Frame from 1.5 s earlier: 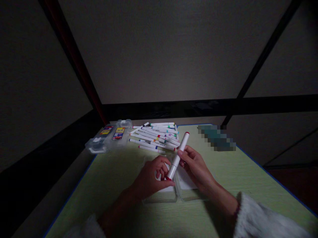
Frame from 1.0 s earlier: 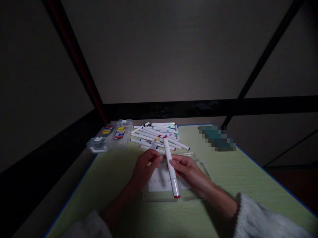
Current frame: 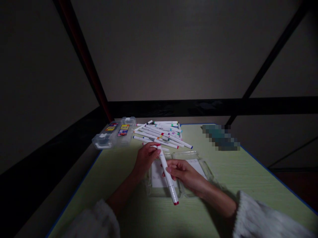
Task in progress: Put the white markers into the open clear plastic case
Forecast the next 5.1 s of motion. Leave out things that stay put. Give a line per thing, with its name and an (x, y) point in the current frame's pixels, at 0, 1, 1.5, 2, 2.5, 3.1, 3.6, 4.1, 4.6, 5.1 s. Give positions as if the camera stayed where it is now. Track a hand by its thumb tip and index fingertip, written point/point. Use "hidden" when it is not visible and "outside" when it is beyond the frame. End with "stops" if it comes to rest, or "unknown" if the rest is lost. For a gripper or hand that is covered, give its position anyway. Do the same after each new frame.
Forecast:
thick white marker with red ends: (167, 173) (159, 174) (156, 176) (156, 178) (156, 179) (156, 179) (156, 179) (157, 177) (157, 176) (159, 164)
left hand: (161, 150)/(160, 146) (158, 150)/(157, 149) (154, 150)/(154, 151) (155, 153)/(155, 152) (156, 154)/(156, 154) (155, 154)/(156, 154) (155, 154)/(156, 154) (154, 152)/(154, 152) (154, 151)/(154, 152) (151, 148)/(151, 148)
right hand: (165, 169)/(164, 173) (161, 209)/(154, 186) (160, 208)/(150, 187) (160, 210)/(150, 187) (159, 210)/(150, 188) (159, 209)/(150, 189) (159, 210)/(151, 198) (162, 205)/(155, 199) (161, 206)/(157, 198) (167, 185)/(160, 176)

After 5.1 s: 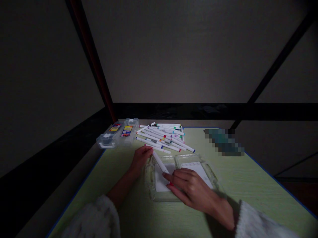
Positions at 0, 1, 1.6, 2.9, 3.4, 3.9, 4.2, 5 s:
thick white marker with red ends: (161, 167) (166, 160) (166, 157) (193, 137) (196, 139) (198, 141) stops
right hand: (170, 187)/(162, 178) (178, 172)/(180, 176) (180, 170)/(182, 176) (200, 148)/(204, 152) (203, 147)/(206, 152) (204, 148)/(207, 151) (205, 148)/(207, 151) (208, 149)/(210, 150)

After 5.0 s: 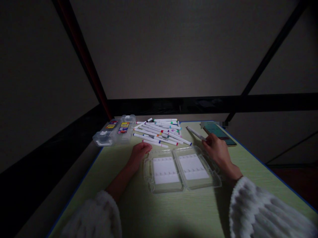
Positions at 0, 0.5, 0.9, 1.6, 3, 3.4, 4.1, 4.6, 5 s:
thick white marker with red ends: (196, 134) (196, 136) (197, 135) (202, 134) (205, 134) stops
right hand: (204, 142)/(205, 143) (203, 145)/(206, 147) (204, 145)/(207, 147) (206, 144)/(210, 146) (207, 142)/(212, 144) (208, 142)/(213, 144) (209, 142)/(214, 143) stops

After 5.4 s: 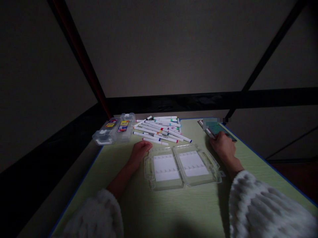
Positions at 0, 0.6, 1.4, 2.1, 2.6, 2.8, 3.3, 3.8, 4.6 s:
left hand: (151, 145)/(152, 147) (151, 144)/(151, 147) (146, 146)/(151, 141) (149, 148)/(152, 143) (148, 147)/(151, 140) (148, 148)/(151, 141) (147, 147)/(151, 141) (148, 147)/(151, 140) (148, 148)/(152, 144)
right hand: (212, 139)/(217, 138) (212, 135)/(216, 137) (192, 142)/(193, 143) (189, 145)/(189, 146) (188, 145)/(189, 146) (188, 145)/(189, 147) stops

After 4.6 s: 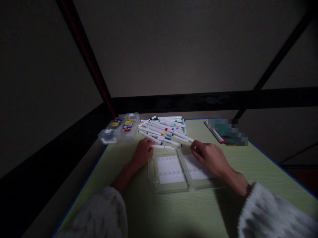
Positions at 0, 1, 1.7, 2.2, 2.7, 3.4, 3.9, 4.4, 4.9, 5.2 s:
slim white marker with pink end: (162, 147) (161, 145) (163, 139) (167, 141) (173, 145) (175, 149) (175, 151) (176, 151) (182, 147) (182, 158)
left hand: (152, 148)/(156, 144) (149, 145)/(152, 144) (154, 142)/(156, 140) (158, 145)/(159, 142) (164, 149)/(164, 146) (167, 154)/(169, 151) (170, 158)/(171, 154) (170, 161)/(175, 153) (168, 160)/(175, 153) (166, 151)/(172, 147)
right hand: (193, 150)/(193, 150) (193, 150)/(192, 150) (192, 150)/(192, 151) (189, 149)/(188, 148) (182, 149)/(183, 144) (183, 146)/(180, 147) (180, 147)/(176, 148) (183, 144)/(180, 146) (188, 140)/(185, 142) (182, 145)/(178, 148)

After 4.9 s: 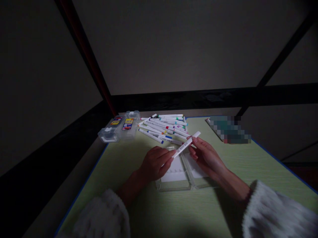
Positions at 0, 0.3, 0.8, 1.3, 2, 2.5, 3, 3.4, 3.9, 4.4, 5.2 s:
slim white marker with pink end: (185, 145) (186, 157) (188, 166) (188, 169) (187, 173) (177, 165) (173, 161) (171, 162) (169, 162) (168, 165) (167, 168)
left hand: (171, 159)/(178, 152) (169, 150)/(174, 146) (172, 147)/(175, 143) (173, 149)/(174, 147) (173, 150)/(173, 149) (165, 143)/(166, 144) (163, 141)/(163, 142) (162, 141)/(162, 142) (161, 141)/(160, 142) (163, 143)/(161, 145) (162, 148)/(163, 149)
right hand: (192, 138)/(188, 140) (185, 143)/(181, 147) (180, 151)/(175, 158) (177, 153)/(172, 161) (176, 156)/(172, 164) (176, 157)/(176, 158) (182, 178)/(183, 170) (182, 188)/(183, 175) (175, 182)/(184, 180) (173, 186)/(181, 188) (172, 190)/(179, 188)

